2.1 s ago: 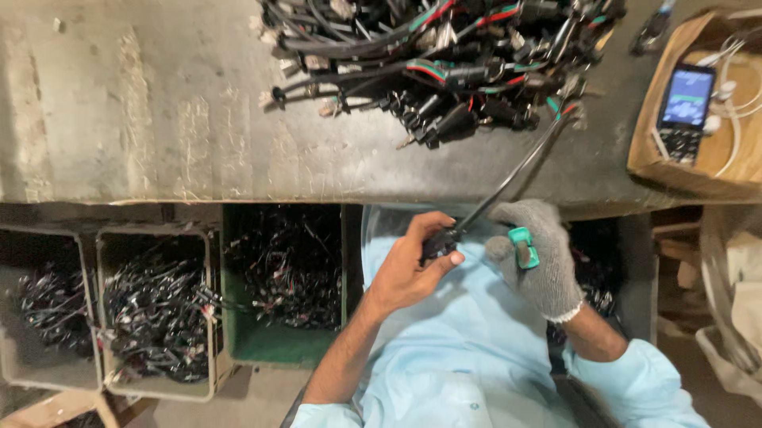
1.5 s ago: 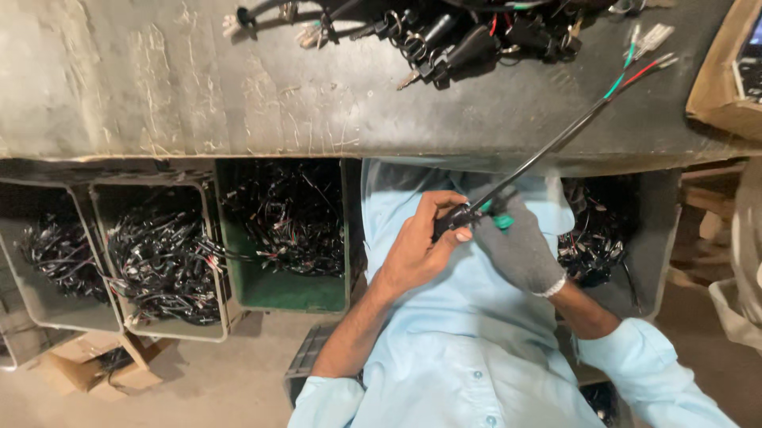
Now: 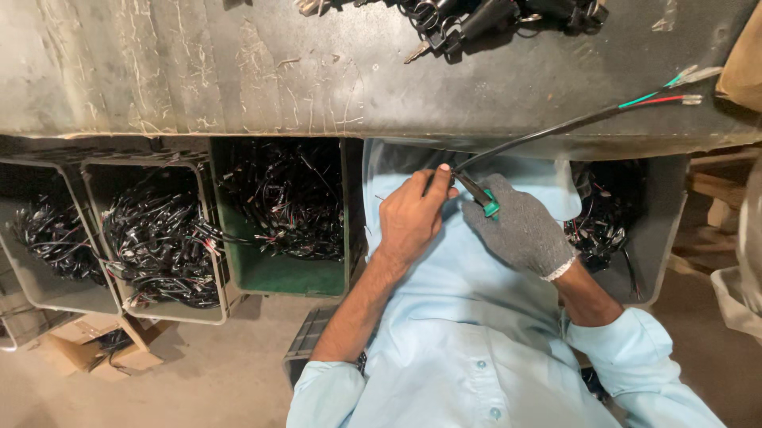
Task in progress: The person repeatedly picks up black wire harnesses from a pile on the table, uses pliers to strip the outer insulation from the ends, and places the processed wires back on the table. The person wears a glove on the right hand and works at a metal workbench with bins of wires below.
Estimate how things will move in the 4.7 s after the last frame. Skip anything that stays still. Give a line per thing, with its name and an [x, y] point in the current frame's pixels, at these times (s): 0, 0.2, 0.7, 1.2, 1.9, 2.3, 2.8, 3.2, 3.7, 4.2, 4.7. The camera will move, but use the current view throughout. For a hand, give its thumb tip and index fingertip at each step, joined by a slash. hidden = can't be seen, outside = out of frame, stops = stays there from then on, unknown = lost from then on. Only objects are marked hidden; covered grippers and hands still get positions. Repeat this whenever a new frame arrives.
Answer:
green-handled pliers: [482, 197] [480, 196] [490, 193] [512, 91] [528, 67] stops
black wire harness with key switch: [536, 137] [536, 136] [540, 143] [244, 218] hidden hidden hidden hidden hidden hidden hidden
black wire harness with key switch: hidden hidden hidden hidden outside [457, 144] [484, 184] [402, 185] [484, 97] [531, 136] [525, 130]
left hand: [445, 192]/[447, 165] [453, 185]/[442, 163] [444, 203]/[453, 181] [327, 197]/[283, 191] outside [426, 147]/[409, 120] [441, 168]/[415, 164] [256, 119]/[237, 144] [473, 200]/[482, 158] [458, 191]/[461, 164] [465, 193]/[463, 178]
right hand: [466, 211]/[486, 196] [464, 212]/[482, 182] [479, 206]/[472, 184] [490, 127]/[507, 62] [586, 86]/outside [512, 162]/[511, 132] [463, 212]/[462, 182] [486, 214]/[478, 192] [472, 175]/[463, 168] [466, 187]/[484, 162] [469, 199]/[473, 189]

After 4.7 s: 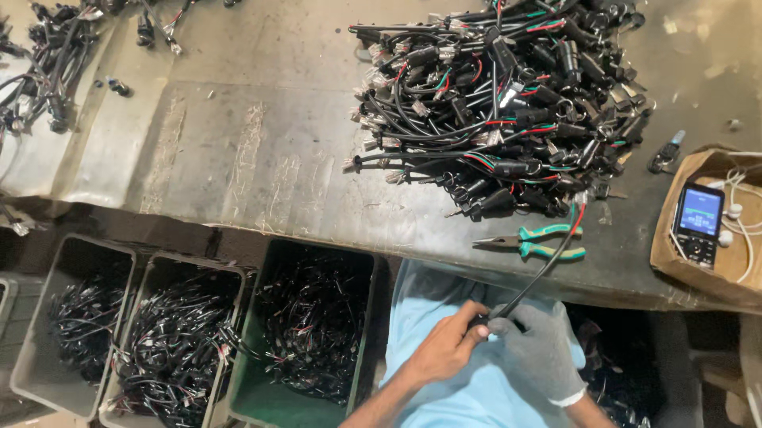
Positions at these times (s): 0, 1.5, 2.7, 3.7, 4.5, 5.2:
green-handled pliers: [529, 243] [535, 284] [496, 325] [493, 329] [493, 328] [512, 333]
black wire harness with key switch: [530, 285] [485, 245] [534, 289] [521, 268] [525, 293] [538, 308]
left hand: [485, 328]/[483, 317] [464, 303]/[451, 271] [469, 324]/[472, 316] [466, 322]/[464, 297] [470, 335]/[467, 309] [482, 339]/[478, 312]
right hand: [489, 332]/[491, 324] [519, 284]/[545, 265] [492, 342]/[483, 337] [484, 340]/[502, 327] [490, 340]/[477, 325] [510, 334]/[501, 324]

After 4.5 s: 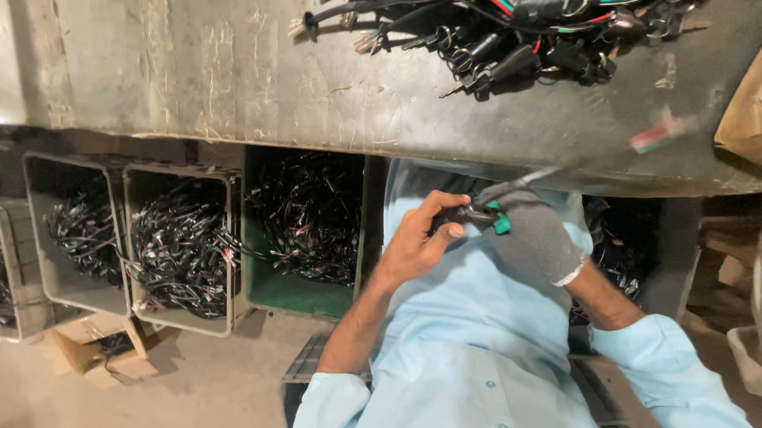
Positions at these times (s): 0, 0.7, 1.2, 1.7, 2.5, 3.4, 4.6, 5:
green-handled pliers: [494, 218] [515, 221] [487, 221] [532, 117] [557, 131] [553, 122] stops
black wire harness with key switch: [536, 177] [551, 195] [439, 179] hidden hidden hidden hidden hidden
black wire harness with key switch: hidden hidden hidden hidden outside outside [483, 175] [573, 181]
left hand: [467, 231]/[464, 201] [480, 234]/[476, 203] [422, 216]/[410, 203] [352, 150]/[332, 132] outside outside [391, 173]/[393, 140] [490, 227]/[483, 204]
right hand: [489, 233]/[475, 217] [513, 224]/[503, 213] [472, 240]/[478, 209] [509, 134]/[541, 86] [550, 154]/[592, 104] outside [512, 213]/[523, 192] [501, 217]/[502, 197]

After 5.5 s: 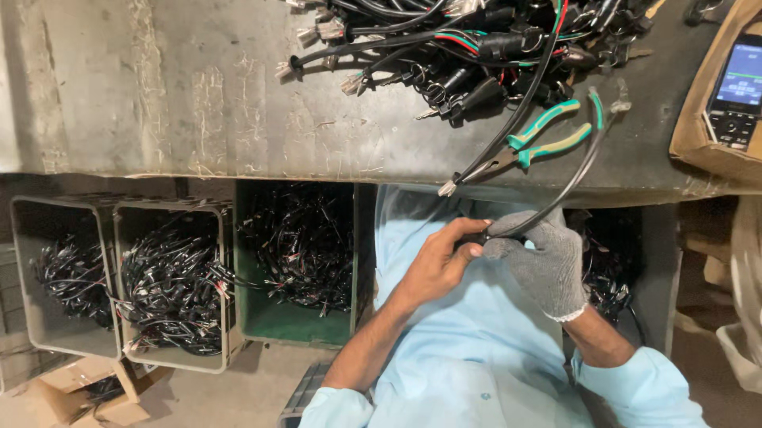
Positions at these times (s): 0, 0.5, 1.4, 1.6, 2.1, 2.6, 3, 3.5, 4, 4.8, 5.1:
green-handled pliers: [524, 147] [524, 147] [516, 244] [495, 252] [495, 243] [484, 249] [478, 244] [488, 248] [543, 141] [569, 126] [569, 126]
black wire harness with key switch: [550, 207] [547, 191] [539, 202] [537, 207] [524, 194] [513, 183] [514, 183] [369, 262] hidden hidden hidden
black wire harness with key switch: [536, 77] [536, 77] [536, 77] [536, 77] [536, 77] [536, 77] [536, 77] [536, 77] [536, 77] [572, 201] [515, 251]
left hand: [482, 248]/[484, 225] [482, 241]/[483, 219] [476, 261]/[465, 234] [479, 270]/[468, 241] [466, 257]/[453, 232] [454, 242]/[447, 221] [457, 239]/[442, 214] [384, 275]/[355, 249] [426, 186]/[415, 170] [461, 219]/[444, 190] [415, 223]/[383, 221]
right hand: [485, 247]/[496, 229] [493, 240]/[501, 219] [491, 239]/[486, 243] [483, 260]/[482, 245] [480, 260]/[484, 236] [467, 258]/[478, 241] [466, 258]/[478, 236] [481, 261]/[482, 237] [528, 155]/[554, 117] [556, 208]/[555, 187] [491, 261]/[491, 250]

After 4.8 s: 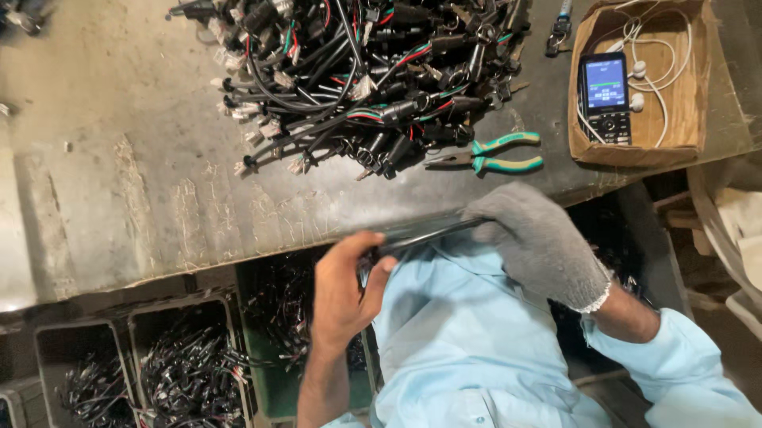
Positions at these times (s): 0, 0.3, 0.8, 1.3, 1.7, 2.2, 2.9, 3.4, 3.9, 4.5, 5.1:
green-handled pliers: [482, 156] [482, 156] [482, 156] [482, 156] [482, 156] [482, 156] [496, 248] [460, 267] [457, 274] [445, 271] [461, 267]
black wire harness with key switch: [446, 231] [436, 279] [404, 248] [481, 217] [485, 225] [494, 223] [457, 214] [475, 226] [465, 210] [465, 211] [477, 224]
left hand: [400, 260]/[377, 240] [364, 273]/[339, 277] [300, 267]/[281, 252] [441, 286]/[430, 261] [442, 288]/[436, 265] [448, 278]/[449, 258] [435, 282]/[415, 256] [429, 292]/[434, 274] [428, 280]/[415, 262] [427, 272]/[407, 253] [423, 281]/[428, 263]
right hand: [472, 232]/[465, 215] [443, 290]/[442, 280] [445, 258]/[438, 245] [442, 277]/[442, 253] [440, 282]/[448, 264] [459, 280]/[455, 262] [467, 248]/[489, 226] [461, 279]/[451, 257] [451, 293]/[458, 273] [439, 285]/[448, 268] [454, 279]/[447, 261]

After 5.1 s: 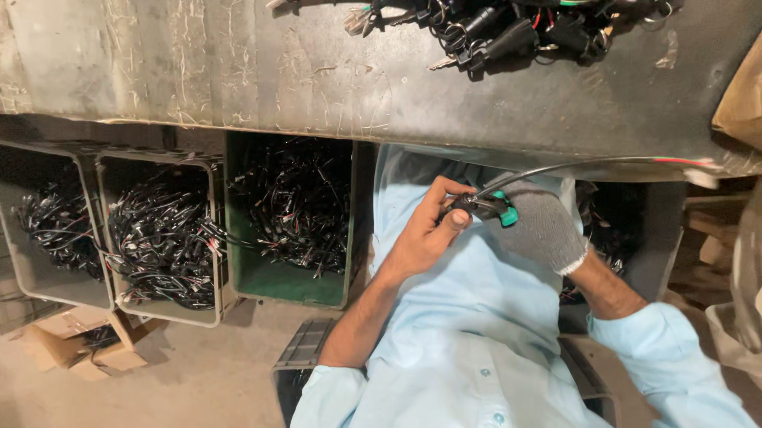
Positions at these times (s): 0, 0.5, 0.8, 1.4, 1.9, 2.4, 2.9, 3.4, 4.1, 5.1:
green-handled pliers: [500, 208] [478, 212] [529, 119] [540, 101] [544, 121] [548, 102] [548, 102] [548, 102] [548, 102] [495, 210]
black wire harness with key switch: [554, 166] [436, 165] hidden hidden hidden hidden hidden hidden hidden hidden
black wire harness with key switch: outside outside outside outside [494, 115] [477, 209] [494, 223] [549, 167] [547, 156] [550, 157]
left hand: [467, 213]/[473, 194] [418, 208]/[404, 193] [348, 208]/[309, 198] outside [500, 143]/[537, 130] [463, 230]/[441, 206] [422, 203]/[394, 204] [484, 239]/[480, 215] [478, 215]/[482, 194] [473, 215]/[464, 189]
right hand: [489, 218]/[489, 198] [461, 225]/[468, 199] [516, 139]/[537, 93] [538, 109]/[575, 53] [535, 176]/[568, 114] [506, 233]/[506, 213] [509, 250]/[503, 227] [501, 226]/[493, 213] [491, 214]/[495, 200] [484, 216]/[488, 191]

